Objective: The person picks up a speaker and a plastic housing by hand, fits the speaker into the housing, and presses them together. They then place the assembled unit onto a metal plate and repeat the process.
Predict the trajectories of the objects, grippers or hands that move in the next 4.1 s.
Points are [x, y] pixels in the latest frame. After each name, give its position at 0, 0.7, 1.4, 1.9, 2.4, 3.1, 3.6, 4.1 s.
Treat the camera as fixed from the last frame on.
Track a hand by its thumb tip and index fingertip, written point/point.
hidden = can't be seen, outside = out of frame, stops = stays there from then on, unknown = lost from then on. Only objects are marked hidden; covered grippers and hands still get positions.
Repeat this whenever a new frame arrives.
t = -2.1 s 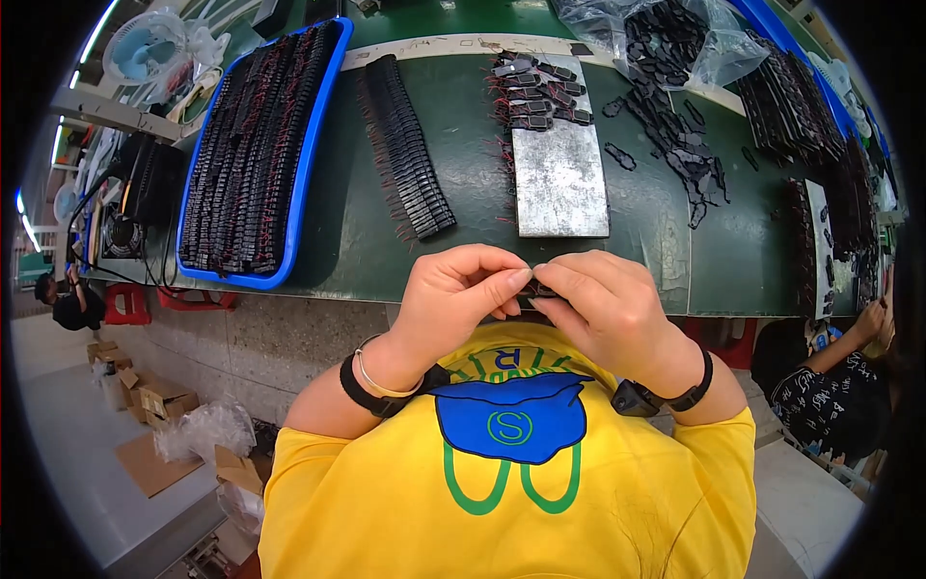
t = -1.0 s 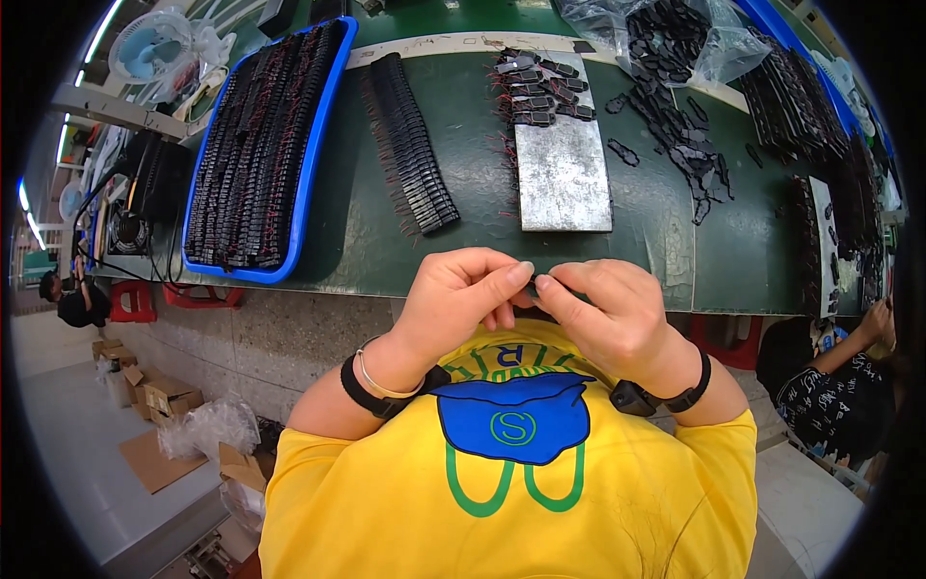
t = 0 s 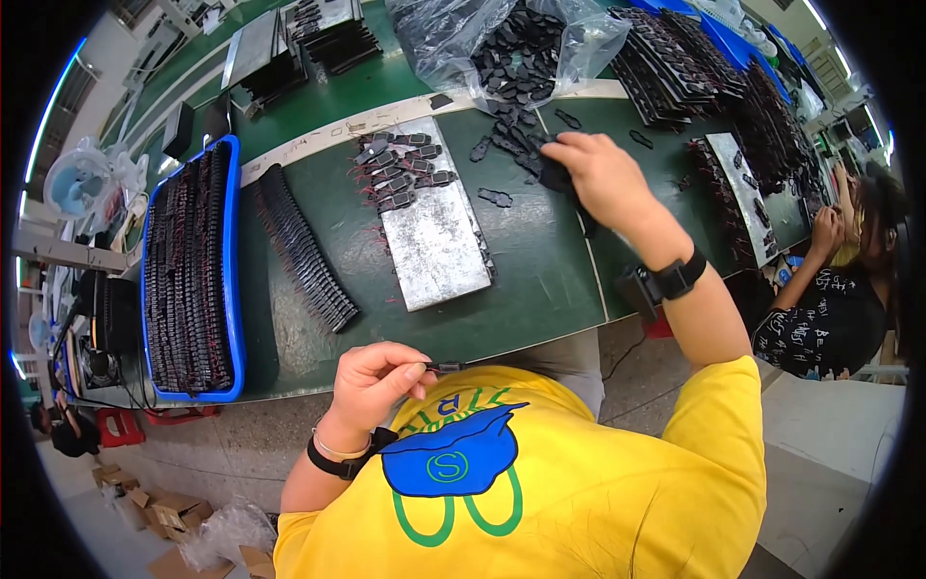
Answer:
black plastic housing: hidden [560, 255] [580, 305] [572, 281] [570, 299] [454, 361] [458, 365] [459, 369]
bunch of black plastic housings: [560, 172] [550, 218] stops
right hand: [579, 160]/[559, 143] [572, 263]/[567, 249] [609, 285]/[611, 279] [583, 289]/[583, 273] [570, 305]/[565, 287] [483, 366]/[462, 349] stops

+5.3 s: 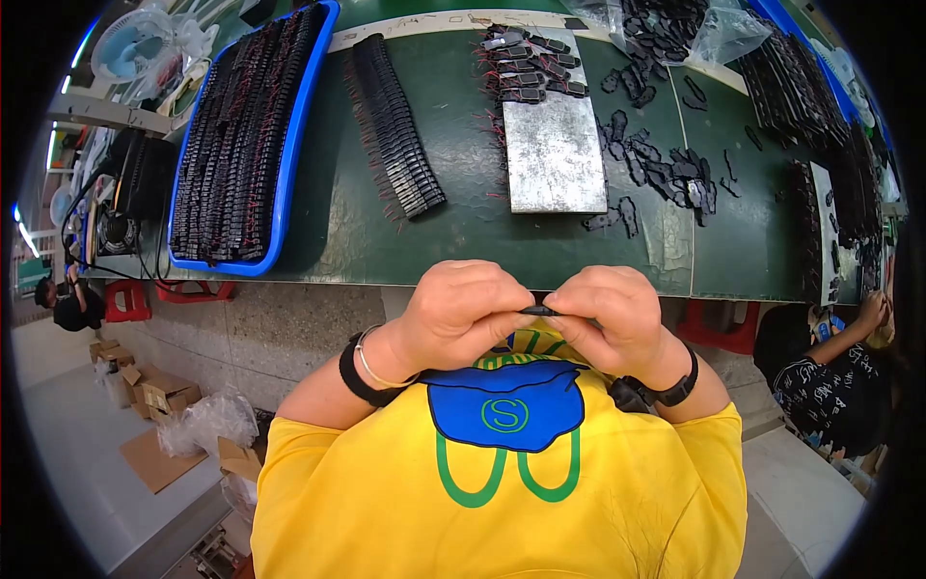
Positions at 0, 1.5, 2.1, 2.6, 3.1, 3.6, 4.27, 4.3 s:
small black speaker with red wires: [538, 310] [433, 224] [434, 213] stops
black plastic housing: [541, 310] [435, 222] [437, 212] stops
small black speaker with red wires: hidden hidden hidden [528, 136] [523, 256] [529, 267] [522, 273] [523, 275]
left hand: [524, 322]/[527, 305] [428, 239]/[420, 231] [426, 229]/[417, 200] [454, 241]/[444, 196] [500, 250]/[506, 235] [509, 274]/[513, 259] [500, 263]/[513, 259] [504, 263]/[515, 261]
right hand: [549, 321]/[555, 304] [554, 282]/[571, 275] [580, 126]/[585, 113] [551, 151]/[552, 129] [536, 267]/[537, 239] [537, 285]/[535, 253] [547, 292]/[541, 278] [547, 292]/[541, 278]

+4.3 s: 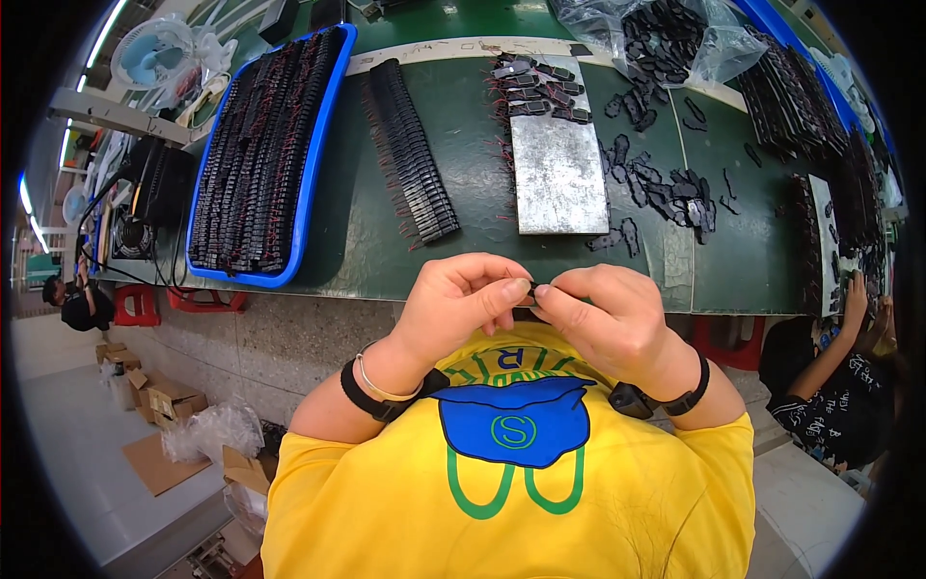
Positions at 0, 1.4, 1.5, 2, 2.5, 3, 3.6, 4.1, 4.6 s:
small black speaker with red wires: [531, 292] [537, 326] [537, 323] [540, 311] [546, 303] [540, 307] [545, 310] stops
black plastic housing: hidden [661, 240] [663, 247] [669, 256] [602, 301] [550, 310] stops
left hand: [513, 281]/[523, 279] [502, 307]/[507, 311] unknown
right hand: [554, 308]/[548, 294] [656, 257]/[665, 237] [666, 263]/[676, 245] [677, 270]/[682, 249] [606, 303]/[613, 280] [570, 323]/[566, 299] [568, 324]/[564, 301] [556, 328]/[559, 297] [560, 324]/[563, 311]

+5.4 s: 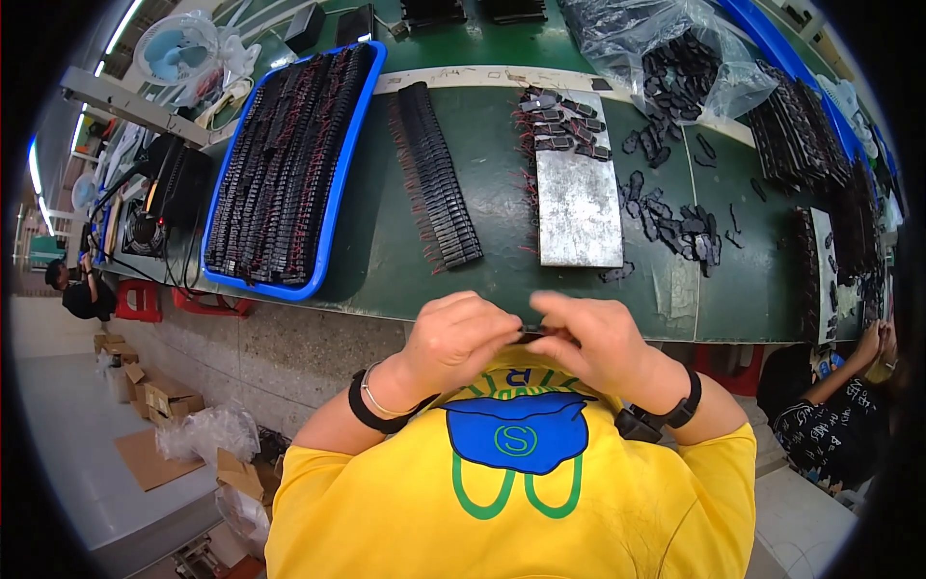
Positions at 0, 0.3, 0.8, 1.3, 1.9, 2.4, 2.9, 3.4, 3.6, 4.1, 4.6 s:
small black speaker with red wires: [531, 331] [474, 274] [473, 263] stops
black plastic housing: [534, 331] [478, 273] [476, 263] stops
small black speaker with red wires: hidden hidden [549, 95] [553, 96] [544, 313] [539, 318] [533, 321] [541, 325] [529, 336] [554, 361] [550, 356]
black plastic housing: [616, 274] [616, 274] [616, 274] [616, 274] [616, 274] [616, 274] [616, 274] [616, 274] [616, 274] [619, 268] [641, 289]
left hand: [509, 333]/[511, 322] [465, 286]/[463, 275] [463, 275]/[455, 269] [459, 288]/[447, 274] [520, 314]/[525, 296] [523, 320]/[528, 305] [517, 322]/[523, 306] [528, 312]/[535, 316] [521, 326]/[528, 329] [523, 344]/[527, 344] [517, 343]/[524, 343]
right hand: [543, 342]/[547, 325] [622, 203]/[630, 191] [551, 105]/[542, 90] [564, 108]/[562, 93] [550, 323]/[549, 300] [546, 332]/[548, 311] [552, 332]/[549, 321] [562, 339]/[555, 325] [552, 355]/[553, 335] [630, 279]/[636, 256] [651, 298]/[656, 281]

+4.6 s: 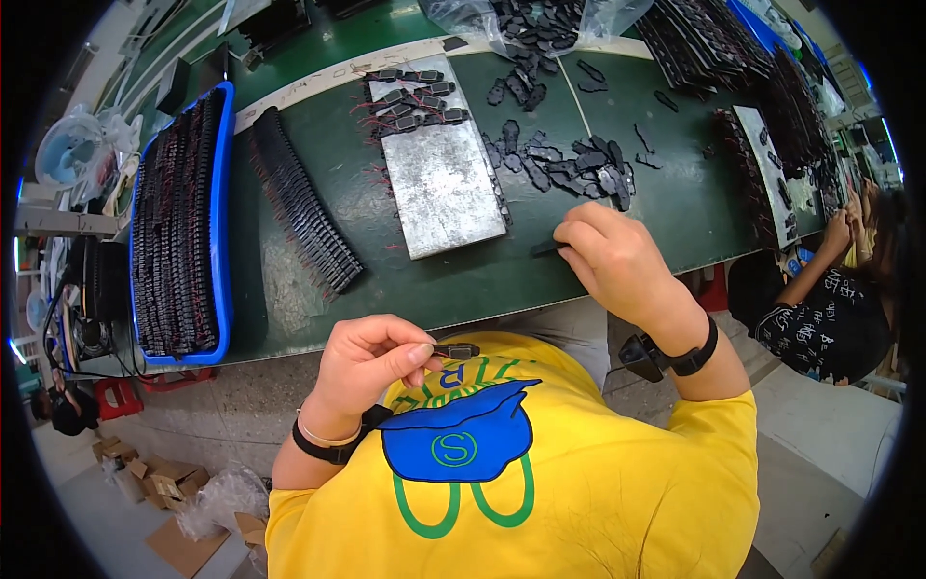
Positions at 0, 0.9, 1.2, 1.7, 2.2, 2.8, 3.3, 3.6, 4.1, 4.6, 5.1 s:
small black speaker with red wires: [460, 350] [467, 317] [462, 323] [459, 325] [457, 335] [461, 333] [460, 336] [459, 335] [453, 340] [442, 340] [442, 342]
black plastic housing: [548, 248] [528, 304] [470, 326] [464, 327] [460, 335] [468, 333] [463, 338] [460, 337] [457, 340] [446, 340] [444, 342]
left hand: [420, 347]/[429, 344] [421, 317]/[437, 314] [426, 317]/[445, 316] [430, 322]/[449, 320] [448, 355]/[448, 334] [429, 333]/[446, 331] [432, 340]/[449, 335] [434, 343]/[448, 337] [435, 356]/[432, 338] [426, 358]/[418, 341] [426, 356]/[419, 339]
right hand: [565, 253]/[563, 234] [543, 306]/[535, 285] [498, 331]/[485, 311] [486, 332]/[472, 314] [485, 341]/[475, 328] [493, 339]/[480, 321] [486, 341]/[475, 325] [485, 340]/[474, 328] [470, 352]/[463, 322] [461, 353]/[445, 325] [459, 353]/[449, 326]

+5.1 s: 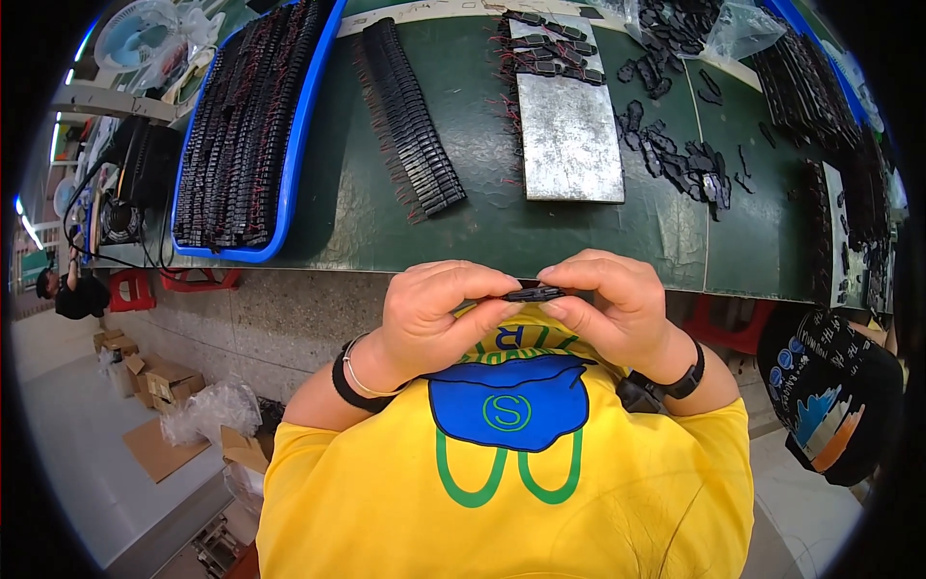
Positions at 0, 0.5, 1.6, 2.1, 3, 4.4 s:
small black speaker with red wires: [532, 294] [534, 302] [535, 316] [528, 279] [534, 282] [533, 291]
black plastic housing: [538, 294] [540, 302] [541, 316] [536, 280] [540, 279] [536, 291]
left hand: [509, 305]/[510, 284] [512, 312]/[513, 293] [522, 325]/[523, 307] [502, 288]/[511, 273] [525, 296]/[527, 296] [519, 307]/[522, 291]
right hand: [545, 310]/[546, 278] [544, 316]/[546, 290] [544, 325]/[552, 305] [538, 304]/[537, 267] [536, 276]/[539, 287] [541, 307]/[547, 294]

